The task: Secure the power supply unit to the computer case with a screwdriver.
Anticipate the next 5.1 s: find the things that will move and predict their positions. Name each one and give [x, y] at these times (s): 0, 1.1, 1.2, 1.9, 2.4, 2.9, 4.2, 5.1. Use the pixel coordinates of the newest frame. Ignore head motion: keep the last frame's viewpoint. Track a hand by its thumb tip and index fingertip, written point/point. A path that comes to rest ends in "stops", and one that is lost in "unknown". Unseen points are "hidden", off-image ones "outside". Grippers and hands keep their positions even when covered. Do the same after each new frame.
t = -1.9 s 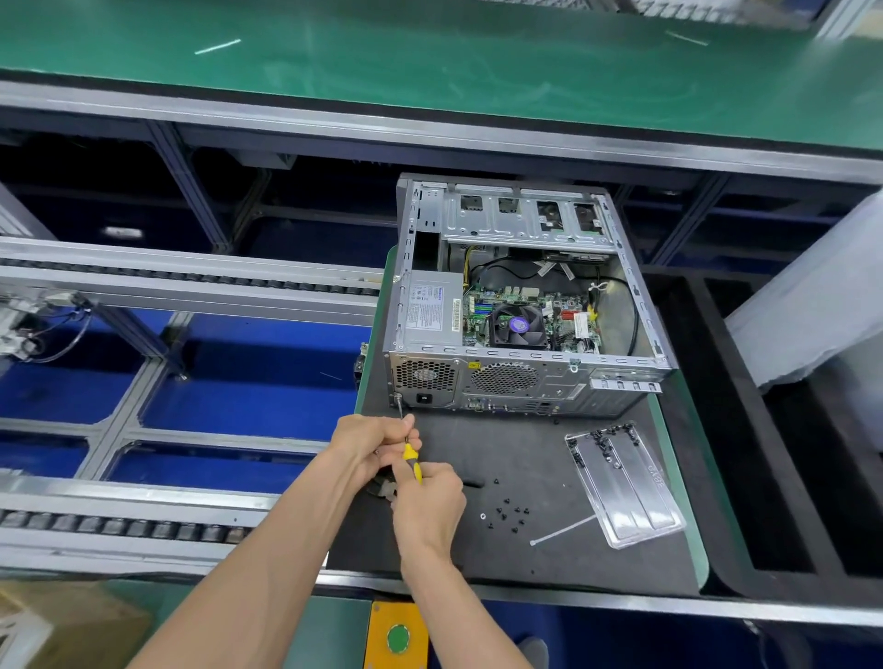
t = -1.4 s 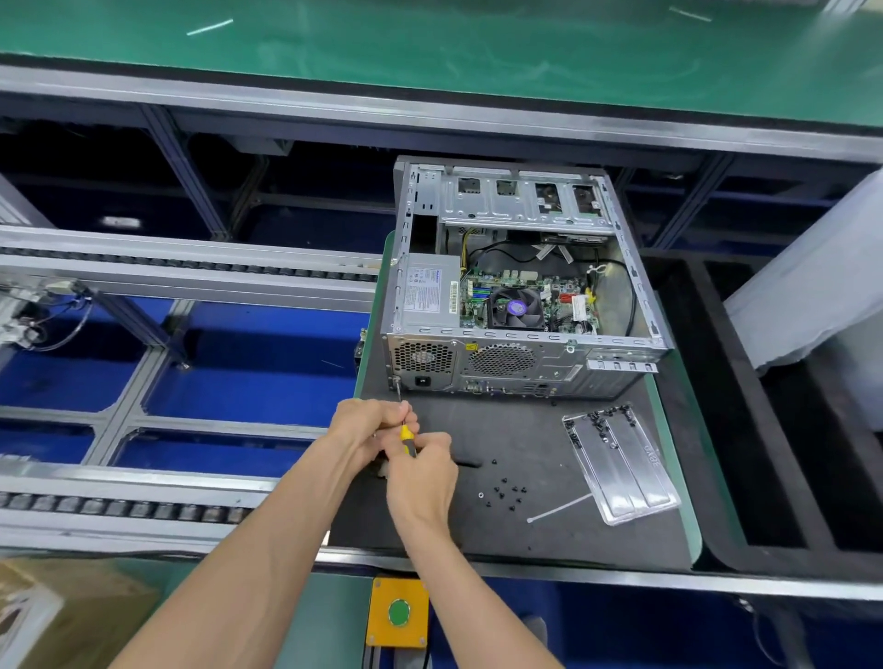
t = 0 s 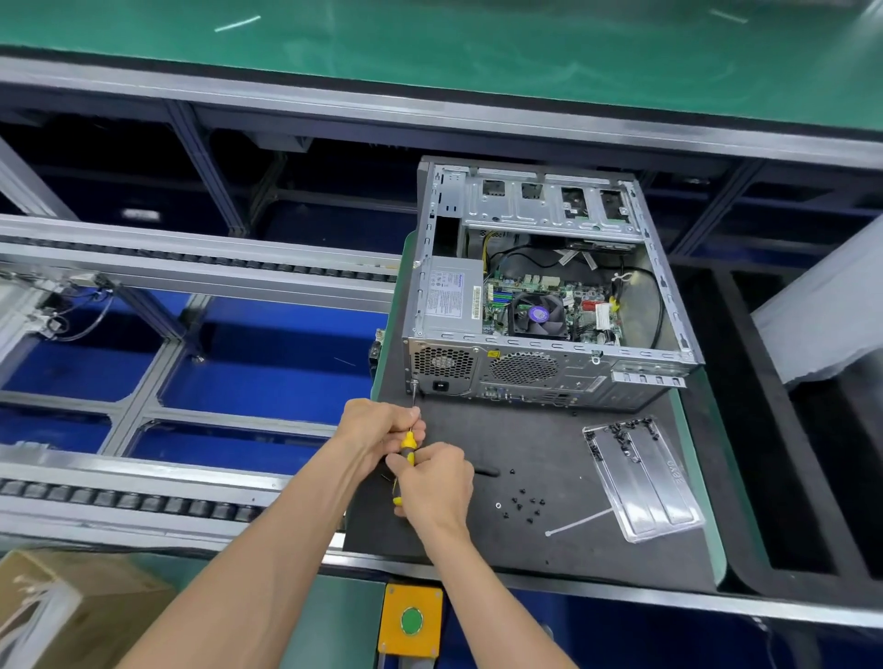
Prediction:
yellow and black screwdriver: [408, 444] [404, 444] [403, 445] [414, 443] [426, 444] [445, 451] [438, 433] [426, 414]
left hand: [416, 418]/[416, 423] [420, 414]/[412, 421] [421, 413]/[411, 420] [421, 415]/[422, 418] [400, 397]/[419, 408] [411, 403]/[455, 404] [415, 360]/[427, 362] [421, 363]/[436, 359]
right hand: [391, 454]/[399, 479] [394, 455]/[384, 463] [397, 456]/[384, 459] [401, 456]/[404, 478] [423, 462]/[417, 471] [437, 443]/[436, 443] [425, 436]/[416, 449] [416, 408]/[405, 431]

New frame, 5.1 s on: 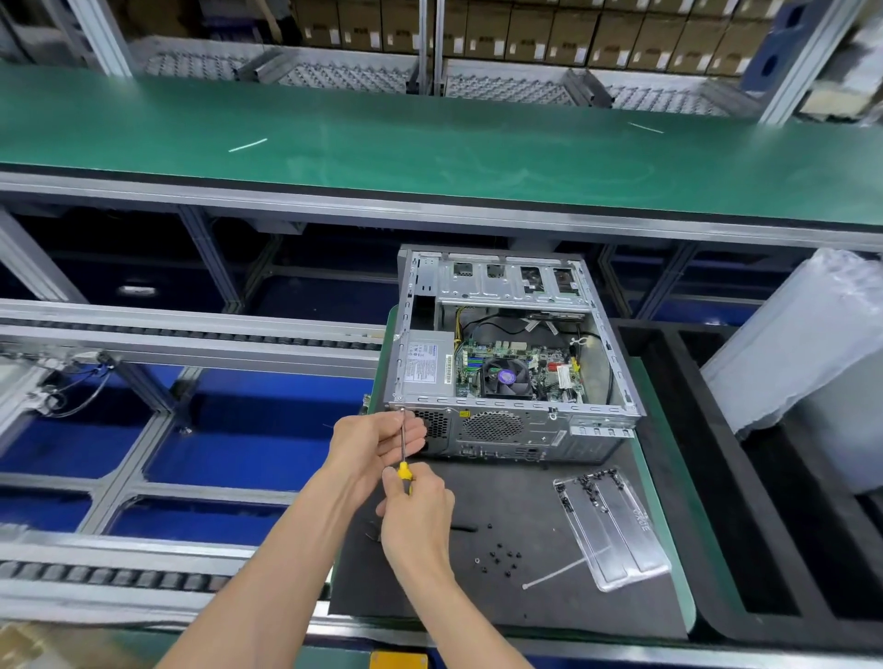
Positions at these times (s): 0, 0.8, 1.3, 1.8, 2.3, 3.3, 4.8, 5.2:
yellow and black screwdriver: [404, 470] [401, 471] [401, 472] [399, 472] [405, 470] [404, 469] [445, 481] [479, 482]
left hand: [400, 424]/[413, 421] [414, 419]/[405, 428] [400, 440]/[414, 434] [416, 426]/[405, 437] [410, 434]/[414, 433] [412, 434]/[410, 440] [390, 433]/[447, 440] [452, 481]/[465, 475]
right hand: [395, 465]/[385, 487] [384, 469]/[394, 479] [418, 466]/[386, 489] [380, 473]/[392, 479] [414, 459]/[398, 480] [388, 468]/[392, 486] [428, 485]/[438, 495] [460, 487]/[450, 501]

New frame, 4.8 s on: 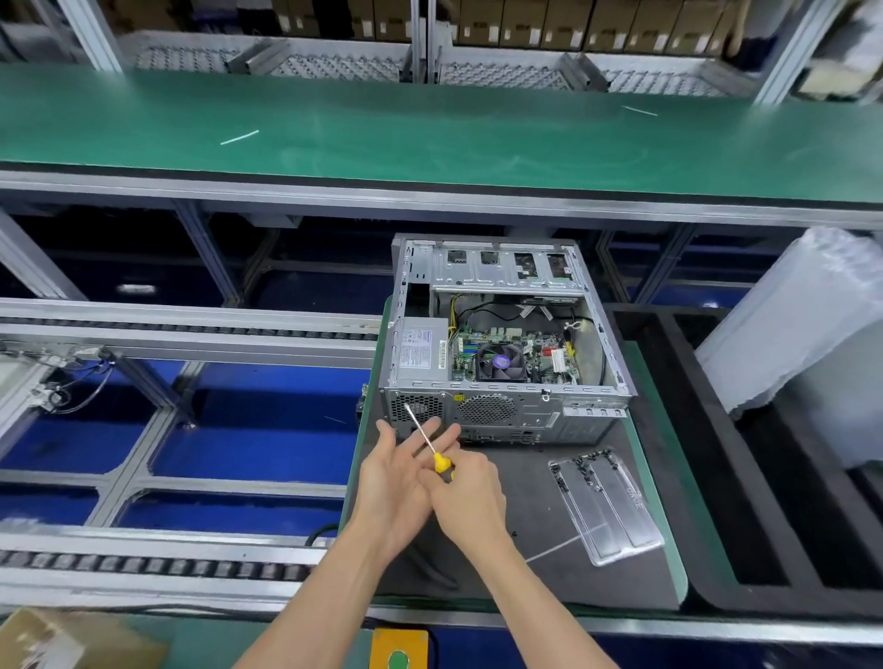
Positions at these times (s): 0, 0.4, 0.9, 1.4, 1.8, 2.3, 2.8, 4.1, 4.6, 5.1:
yellow and black screwdriver: [440, 462] [473, 463] [458, 488] [457, 504] [452, 505] [447, 489] [448, 482] [440, 487] [440, 487] [451, 486]
left hand: [385, 417]/[442, 423] [447, 463]/[460, 456] [415, 451]/[431, 451] [429, 438]/[440, 449] [436, 448]/[440, 459] [439, 459]/[443, 455] [437, 461]/[445, 459] [450, 468]/[445, 474] [438, 475]/[450, 473] [460, 463]/[452, 475]
right hand: [424, 466]/[434, 476] [455, 468]/[446, 482] [456, 492]/[440, 495] [456, 505]/[439, 509] [450, 506]/[437, 508] [443, 484]/[446, 490] [446, 480]/[444, 485] [429, 489]/[446, 501] [453, 502]/[431, 511] [451, 490]/[449, 511]

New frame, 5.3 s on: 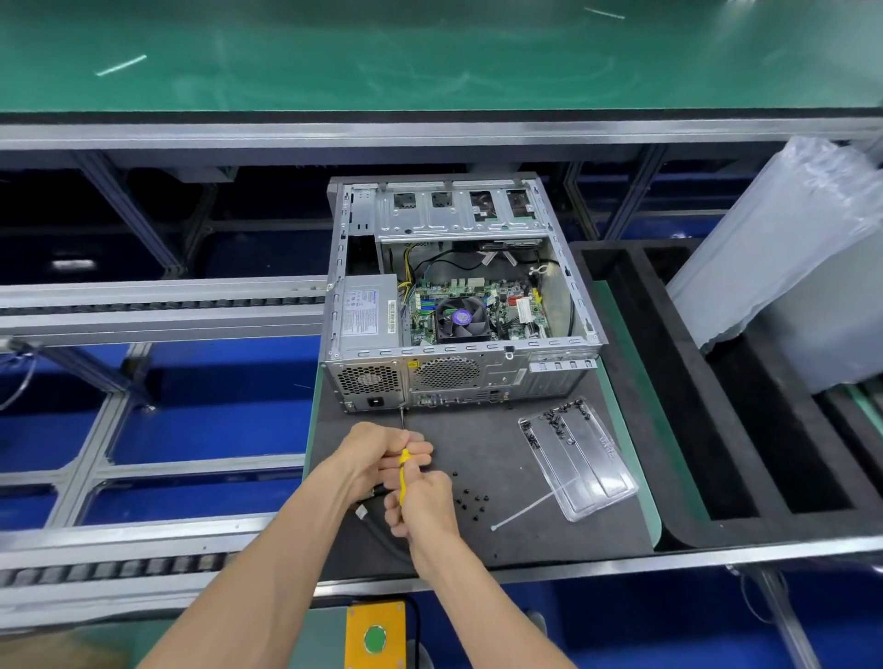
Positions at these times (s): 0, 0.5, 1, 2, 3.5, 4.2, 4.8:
left hand: [402, 443]/[418, 444] [422, 435]/[414, 446] [410, 444]/[415, 446] [411, 440]/[415, 443] [420, 435]/[414, 447] stops
right hand: [413, 463]/[395, 488] [407, 470]/[405, 494] [409, 463]/[409, 492] [404, 467]/[403, 489] [401, 473]/[407, 494] stops

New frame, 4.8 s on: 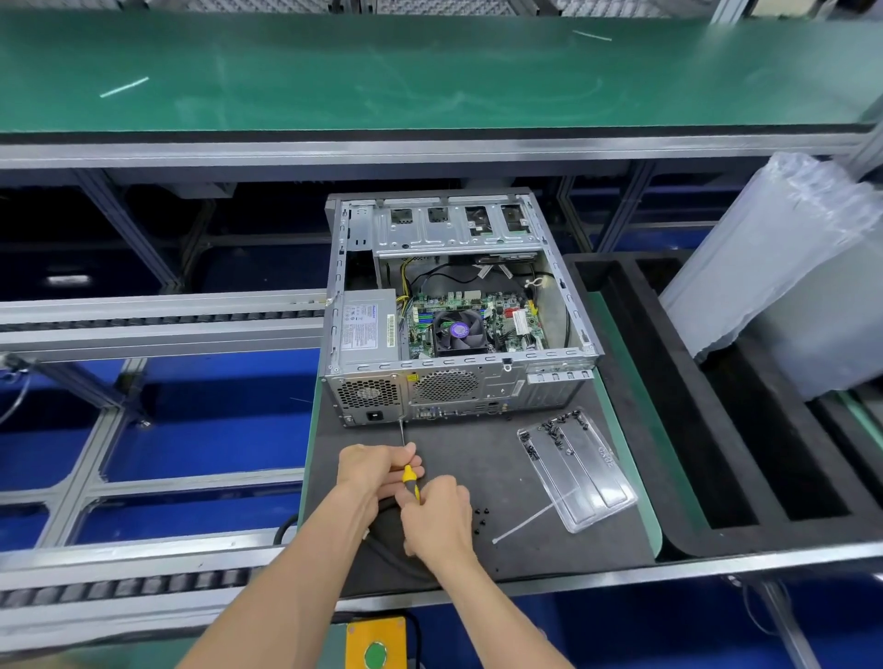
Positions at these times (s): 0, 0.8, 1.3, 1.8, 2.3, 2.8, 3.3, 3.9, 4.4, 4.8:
yellow and black screwdriver: [410, 476] [488, 469] [600, 467] [619, 446] [618, 446] [606, 427] [610, 421] [612, 429] [618, 433] [569, 420]
left hand: [417, 450]/[414, 456] [501, 445]/[496, 450] [544, 454]/[539, 446] [547, 429]/[546, 428] [557, 428]/[556, 429] [548, 431]/[562, 438] [545, 418]/[541, 436] [559, 420]/[549, 419] [550, 424]/[544, 424] [542, 400]/[558, 412]
right hand: [403, 490]/[413, 507] [476, 478]/[478, 487] [594, 482]/[604, 492] [617, 458]/[626, 469] [613, 455]/[623, 467] [599, 429]/[605, 441] [599, 419]/[604, 434] [600, 426]/[606, 442] [602, 428]/[601, 442] [541, 413]/[544, 421]

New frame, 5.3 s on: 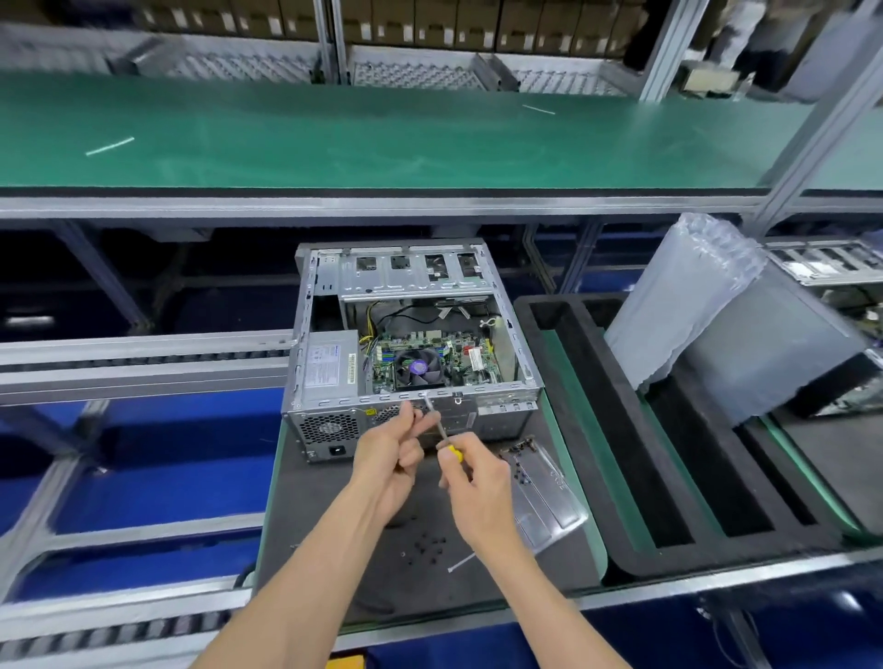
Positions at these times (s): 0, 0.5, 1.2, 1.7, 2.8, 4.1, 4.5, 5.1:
yellow and black screwdriver: [453, 451] [449, 461] [461, 429] [483, 430] [471, 461] [452, 463] [451, 458] [442, 455]
left hand: [410, 406]/[420, 418] [405, 395]/[419, 407] [414, 468]/[420, 416] [434, 333]/[405, 355] [443, 382]/[406, 384] [437, 384]/[405, 377] [438, 381]/[406, 375] [429, 419]/[398, 385]
right hand: [445, 449]/[438, 453] [442, 458]/[440, 475] [459, 428]/[446, 440] [480, 428]/[466, 439] [464, 460]/[457, 459] [446, 458]/[449, 477] [448, 451]/[452, 470] [454, 444]/[449, 472]

